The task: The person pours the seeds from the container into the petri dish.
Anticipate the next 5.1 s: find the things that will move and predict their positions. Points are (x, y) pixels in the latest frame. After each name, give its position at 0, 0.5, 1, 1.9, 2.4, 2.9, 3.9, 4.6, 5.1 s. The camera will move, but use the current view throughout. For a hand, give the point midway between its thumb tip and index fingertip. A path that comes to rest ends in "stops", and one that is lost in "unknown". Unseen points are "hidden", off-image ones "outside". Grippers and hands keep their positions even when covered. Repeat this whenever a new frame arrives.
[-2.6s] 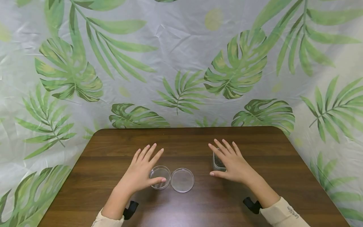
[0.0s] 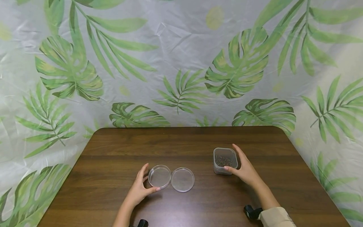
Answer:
clear square plastic seed container: (225, 161) (225, 161) (225, 160) (226, 161) (226, 160) (226, 157) (222, 154) (212, 153) (205, 154)
right hand: (231, 154) (231, 156) (230, 157) (230, 157) (232, 157) (231, 154) (226, 151) (217, 151) (209, 152)

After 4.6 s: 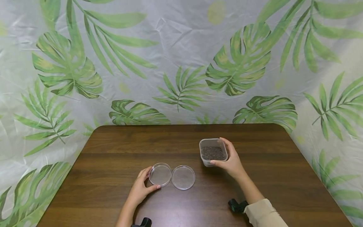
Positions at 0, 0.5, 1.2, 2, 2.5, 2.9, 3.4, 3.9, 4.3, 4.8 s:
clear square plastic seed container: (213, 152) (206, 153) (196, 155) (186, 159) (182, 161) (178, 162) (177, 163) (175, 163) stops
right hand: (218, 149) (210, 150) (200, 154) (190, 157) (184, 159) (180, 160) (178, 161) (176, 162) (174, 161) (173, 162)

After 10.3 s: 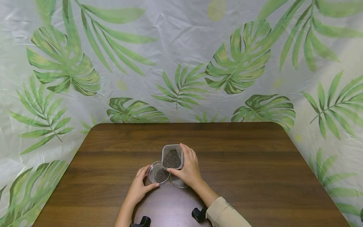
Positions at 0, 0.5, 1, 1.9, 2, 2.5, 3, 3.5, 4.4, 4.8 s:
clear square plastic seed container: (173, 158) (174, 156) (176, 156) (182, 156) (183, 156) (187, 155) (192, 155) (199, 156) (211, 158) (216, 158)
right hand: (176, 156) (179, 155) (181, 154) (188, 154) (188, 154) (192, 154) (197, 154) (203, 155) (216, 157) (221, 158)

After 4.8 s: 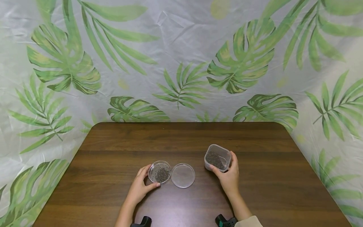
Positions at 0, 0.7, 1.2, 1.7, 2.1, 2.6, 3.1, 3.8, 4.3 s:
right hand: (223, 158) (226, 158) (227, 158) (226, 158) (228, 158) (229, 158) (221, 160) (202, 166) (195, 170)

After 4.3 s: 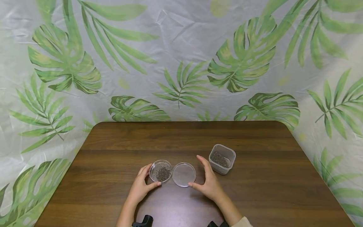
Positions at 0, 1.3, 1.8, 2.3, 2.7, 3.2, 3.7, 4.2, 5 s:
clear round petri dish lid: (184, 175) (184, 175) (184, 175) (184, 174) (184, 174) (184, 174) (182, 173) (180, 172) (178, 171)
right hand: (195, 169) (190, 172) (189, 173) (189, 173) (189, 173) (188, 172) (186, 170) (183, 168) (179, 168)

